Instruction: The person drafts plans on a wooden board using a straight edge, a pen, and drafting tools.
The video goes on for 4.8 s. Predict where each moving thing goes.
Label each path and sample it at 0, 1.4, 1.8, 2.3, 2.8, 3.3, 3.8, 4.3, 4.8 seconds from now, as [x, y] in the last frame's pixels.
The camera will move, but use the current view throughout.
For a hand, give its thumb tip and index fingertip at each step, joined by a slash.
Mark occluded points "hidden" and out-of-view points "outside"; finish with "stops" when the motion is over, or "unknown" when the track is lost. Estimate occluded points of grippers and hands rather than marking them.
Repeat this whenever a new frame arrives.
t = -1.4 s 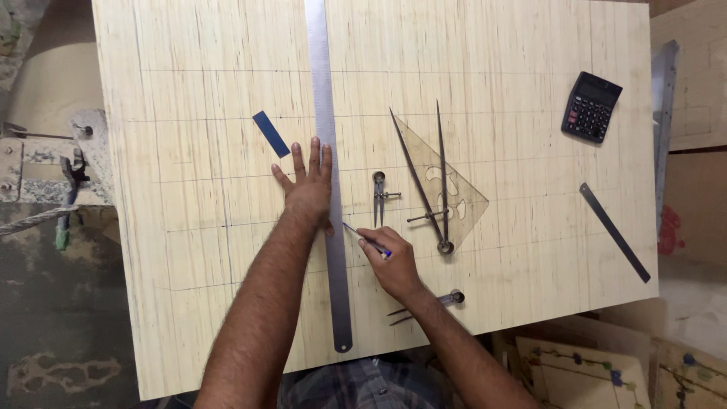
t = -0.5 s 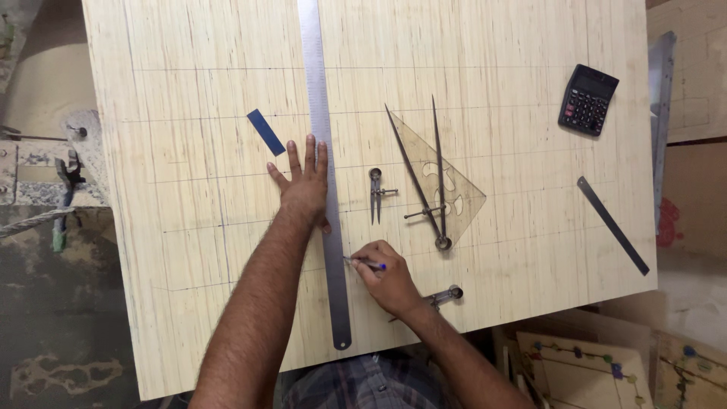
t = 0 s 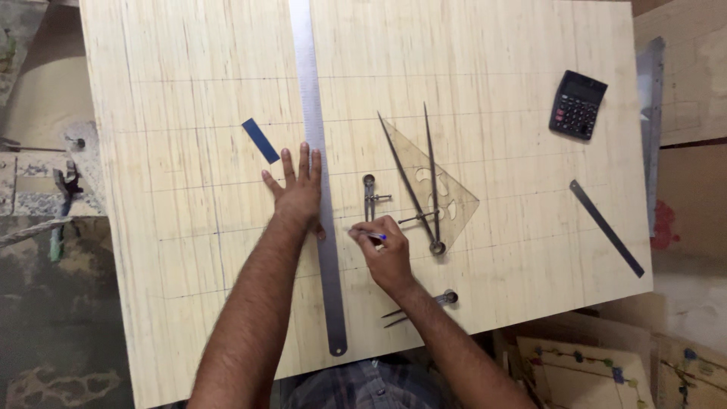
long steel ruler: [316, 148] [338, 158] stops
ballpoint pen with blue end: [368, 234] [533, 205] [521, 209] [500, 216] [473, 226] [522, 113] [493, 96] [486, 94] [472, 98]
small spring divider: [369, 198] [525, 210] [519, 228] [502, 235] [484, 248] [513, 136] [492, 116] [487, 116] [482, 117]
medium spring divider: [429, 304] [458, 296] [492, 280] stops
large spring divider: [419, 194] [569, 198] [599, 169] stops
translucent triangular set square: [438, 192] [553, 190] [553, 183] stops
left hand: [319, 239]/[316, 150] [456, 310]/[451, 299] [469, 258]/[466, 248] [455, 259]/[466, 232] [456, 256]/[450, 228] [431, 264]/[404, 220] stops
right hand: [357, 231]/[355, 226] [517, 216]/[525, 197] [511, 228]/[510, 210] [494, 233]/[489, 225] [479, 242]/[472, 237] [506, 132]/[505, 112] [483, 116]/[483, 106] [478, 114]/[474, 107] [469, 117]/[461, 107]

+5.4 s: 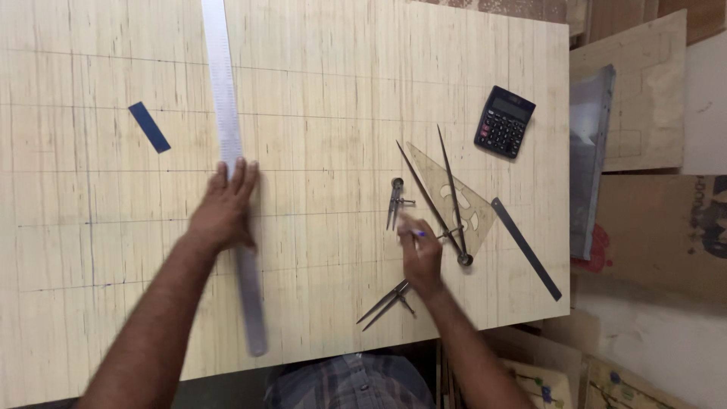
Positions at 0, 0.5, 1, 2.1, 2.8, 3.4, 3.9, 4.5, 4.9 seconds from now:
long steel ruler: [232, 153] [326, 163] [331, 164] [338, 155] stops
ballpoint pen with blue end: [411, 233] [381, 248] [372, 258] [368, 256] [369, 132] [372, 168] [377, 216] [370, 267] [371, 236]
left hand: [252, 256]/[257, 163] [330, 269]/[342, 183] [327, 246]/[332, 163] [334, 235]/[339, 152] stops
right hand: [402, 228]/[398, 217] [362, 248]/[364, 243] [359, 253]/[358, 248] [359, 252]/[356, 247] [362, 135]/[359, 129] [366, 169]/[362, 163] [372, 213]/[371, 213] [366, 267]/[362, 258] [365, 238]/[362, 234]

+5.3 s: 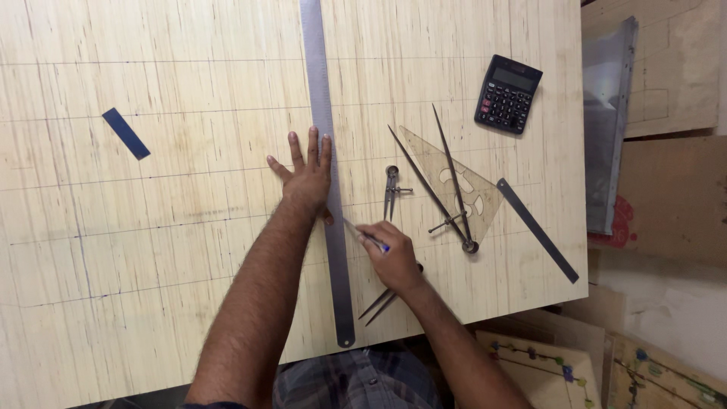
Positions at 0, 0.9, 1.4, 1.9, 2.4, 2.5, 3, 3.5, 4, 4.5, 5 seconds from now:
long steel ruler: [324, 142] [299, 171] [300, 169] [298, 178] [297, 184] [300, 182] [291, 184] [298, 181] [306, 159] [321, 147] [326, 143]
ballpoint pen with blue end: [368, 236] [450, 292] [446, 295] [420, 346] [416, 345] [413, 347] [415, 336] [452, 309] [385, 247] [372, 251] [365, 257]
left hand: [328, 227]/[326, 138] [291, 247]/[286, 205] [292, 309]/[288, 281] [279, 324]/[286, 294] [276, 332]/[281, 306] [276, 332]/[281, 308] [276, 335]/[278, 313] [287, 316]/[278, 297] [316, 269]/[310, 179] [329, 247]/[324, 158] [330, 236]/[328, 147]
right hand: [362, 238]/[359, 226] [446, 287]/[441, 287] [432, 301]/[442, 290] [408, 354]/[416, 344] [405, 364]/[415, 357] [399, 367]/[411, 359] [406, 357]/[417, 348] [439, 318]/[443, 313] [369, 250]/[372, 246] [356, 249]/[359, 245] [353, 255]/[353, 250]

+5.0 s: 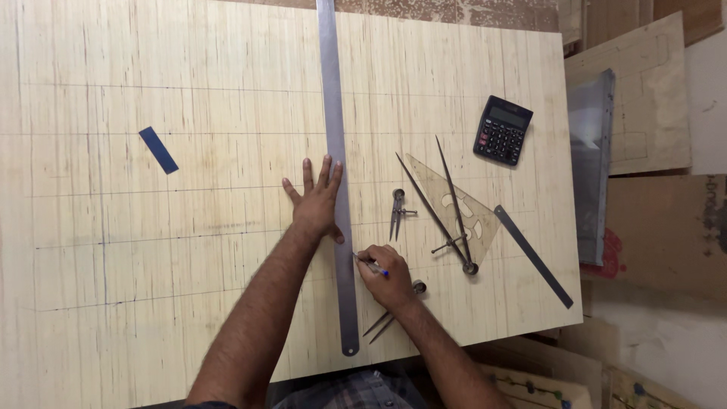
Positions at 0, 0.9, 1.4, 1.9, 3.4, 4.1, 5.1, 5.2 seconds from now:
long steel ruler: [337, 159] [335, 156] [336, 153] [335, 156] [211, 179] [206, 188] [217, 174] [218, 174]
ballpoint pen with blue end: [371, 265] [380, 175] [379, 219] [370, 288] [311, 300] [258, 281] [244, 286] [243, 286]
left hand: [338, 246]/[339, 163] [335, 240]/[337, 158] [336, 239]/[336, 157] [335, 240]/[335, 159] [216, 297]/[224, 206] [212, 291]/[217, 200] [217, 269]/[219, 178] [217, 268]/[220, 177]
right hand: [361, 262]/[360, 258] [367, 178]/[370, 173] [372, 212]/[372, 216] [369, 288]/[365, 277] [296, 306]/[297, 300] [238, 279]/[243, 275] [227, 282]/[231, 277] [228, 281]/[232, 276]

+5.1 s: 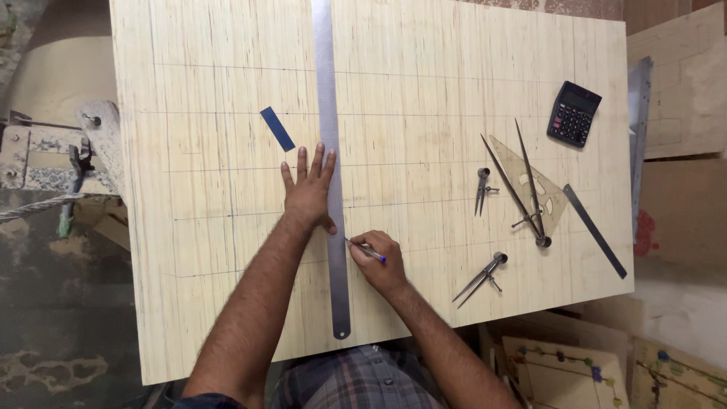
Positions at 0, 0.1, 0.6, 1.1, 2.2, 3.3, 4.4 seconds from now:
long steel ruler: [331, 148] [331, 148] [329, 146] [328, 147] [313, 142] [383, 161] [391, 178]
ballpoint pen with blue end: [367, 250] [366, 250] [366, 245] [360, 222] [473, 282] [528, 180] [572, 181]
small spring divider: [482, 190] [482, 190] [482, 190] [482, 190] [482, 190] [497, 199] [556, 200]
large spring divider: [523, 195] [523, 195] [523, 195] [523, 195] [523, 195] [543, 206] [580, 197]
translucent triangular set square: [535, 192] [535, 192] [535, 192] [535, 192] [535, 192] [581, 211] [641, 204]
short dark steel ruler: [595, 231] [595, 231] [595, 231] [595, 231] [595, 231] [595, 231] [630, 233]
black calculator: [574, 114] [574, 114] [574, 114] [574, 114] [574, 114] [574, 114] [590, 124]
left hand: [330, 237]/[332, 152] [330, 236]/[331, 151] [329, 234]/[330, 149] [328, 235]/[329, 149] [307, 237]/[305, 178] [415, 311]/[395, 282] [466, 309]/[450, 287]
right hand: [353, 246]/[354, 242] [353, 245]/[354, 241] [351, 241]/[353, 238] [354, 224]/[353, 214] [467, 278]/[462, 272] [502, 213]/[519, 185] [555, 211]/[563, 188]

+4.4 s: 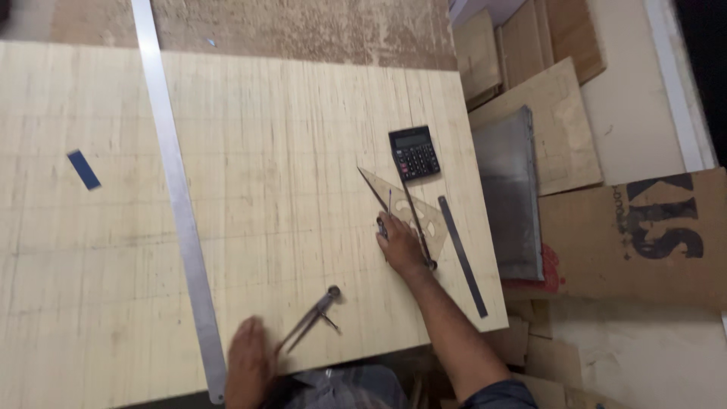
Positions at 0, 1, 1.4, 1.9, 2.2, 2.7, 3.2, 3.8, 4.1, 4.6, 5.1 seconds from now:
long steel ruler: [177, 191] [177, 191] [177, 191] [177, 191] [177, 191] [191, 195] [203, 164] [334, 186] [336, 188] [346, 187] [353, 193]
ballpoint pen with blue end: [390, 204] [388, 223] [386, 226] [380, 228] [388, 223] [408, 229] [393, 136] [387, 174] [396, 197] [420, 260] [403, 254]
small spring divider: [382, 225] [399, 243] [399, 243] [398, 243] [402, 239] [404, 252] [395, 157] [413, 170] stops
medium spring divider: [314, 315] [297, 291] [299, 290] [300, 290] [296, 294] [296, 294] [296, 294] [296, 294] [295, 295] [292, 278] [289, 260]
large spring divider: [407, 222] [412, 218] [412, 218] [412, 218] [412, 218] [412, 218] [412, 218] [421, 202] [419, 202] [422, 213] [422, 213]
translucent triangular set square: [418, 216] [440, 199] [440, 199] [440, 199] [440, 199] [440, 199] [440, 199] [444, 195] [446, 200] [435, 206] [435, 206]
short dark steel ruler: [462, 257] [473, 243] stops
black calculator: [415, 153] [422, 149] [422, 149] [422, 149] [422, 149] [422, 149] [422, 149] [431, 142] stops
left hand: [275, 343]/[253, 317] [301, 308]/[287, 311] [301, 308]/[287, 310] [302, 307]/[288, 310] [252, 296]/[226, 293] [219, 293]/[194, 298] [247, 321]/[248, 320] [346, 275]/[347, 278] [349, 283]/[339, 291] [348, 241]/[344, 168] [353, 243]/[352, 174]
right hand: [377, 235]/[382, 211] [389, 250]/[385, 241] [388, 251]/[382, 243] [384, 252]/[378, 243] [390, 253]/[383, 236] [395, 254]/[394, 231] [384, 161]/[384, 143] [398, 201]/[390, 183] [402, 207]/[399, 198] [427, 269]/[418, 248] [389, 255]/[392, 250]

